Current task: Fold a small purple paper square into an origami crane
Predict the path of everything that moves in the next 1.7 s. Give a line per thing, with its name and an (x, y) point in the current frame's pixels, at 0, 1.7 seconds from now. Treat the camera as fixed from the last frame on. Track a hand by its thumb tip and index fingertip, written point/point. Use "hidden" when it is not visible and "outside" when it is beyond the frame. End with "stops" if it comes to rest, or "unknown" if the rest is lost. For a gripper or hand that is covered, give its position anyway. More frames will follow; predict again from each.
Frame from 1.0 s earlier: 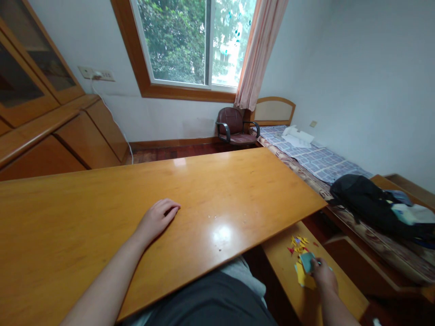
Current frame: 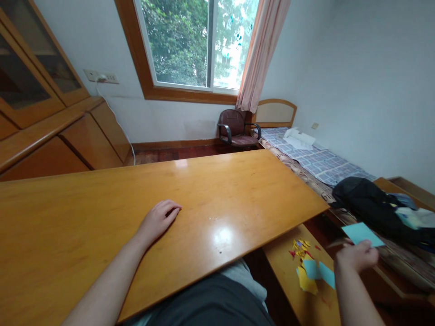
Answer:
left hand: (179, 210)/(181, 211) (161, 201)/(161, 209)

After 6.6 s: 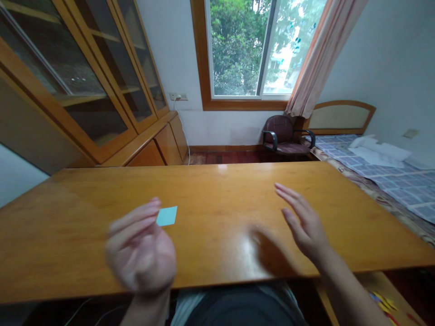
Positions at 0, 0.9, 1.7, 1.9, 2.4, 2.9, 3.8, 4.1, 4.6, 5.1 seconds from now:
right hand: (288, 212)/(278, 193) (261, 238)/(253, 226) (244, 231)/(238, 216) (242, 241)/(234, 223) (253, 251)/(241, 234) (261, 244)/(253, 230) (259, 234)/(252, 222) (253, 228)/(247, 216) (248, 220)/(245, 209) (248, 220)/(244, 210)

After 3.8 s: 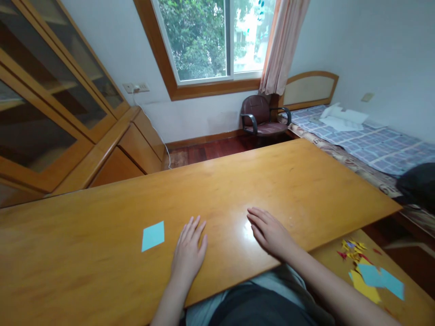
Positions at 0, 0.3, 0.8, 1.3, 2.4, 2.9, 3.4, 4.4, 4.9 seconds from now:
light blue paper square: (153, 235) (153, 235) (156, 228) (148, 233) (154, 232) (151, 224) stops
left hand: (204, 236)/(206, 223) (197, 233)/(199, 220) (170, 231)/(162, 221) (171, 231)/(164, 221) (162, 253)/(158, 238) (159, 243)/(153, 229) (159, 243)/(154, 229) (197, 229)/(196, 217) (258, 217)/(257, 207)
right hand: (254, 227)/(245, 217) (248, 223)/(240, 212) (242, 215)/(236, 204) stops

